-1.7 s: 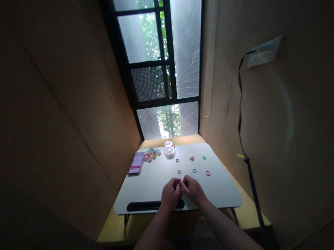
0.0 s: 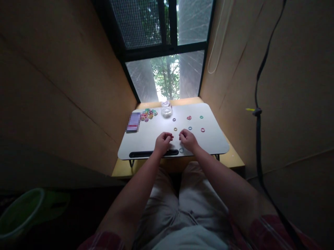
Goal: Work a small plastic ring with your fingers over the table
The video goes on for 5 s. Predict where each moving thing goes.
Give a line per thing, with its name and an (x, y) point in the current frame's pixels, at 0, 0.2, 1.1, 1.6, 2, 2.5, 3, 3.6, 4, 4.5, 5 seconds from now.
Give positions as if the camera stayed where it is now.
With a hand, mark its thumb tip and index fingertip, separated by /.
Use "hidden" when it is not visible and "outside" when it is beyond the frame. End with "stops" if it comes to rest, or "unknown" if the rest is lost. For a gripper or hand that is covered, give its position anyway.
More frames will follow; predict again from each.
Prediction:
small pale lavender plastic ring: (182, 150) (182, 150) (176, 135) (176, 136) stops
left hand: (170, 136)/(171, 135) (174, 141)/(174, 138) (173, 134)/(174, 134) (175, 136)/(175, 136) (175, 138)/(177, 137) (173, 137)/(175, 138) (174, 137)/(175, 139) stops

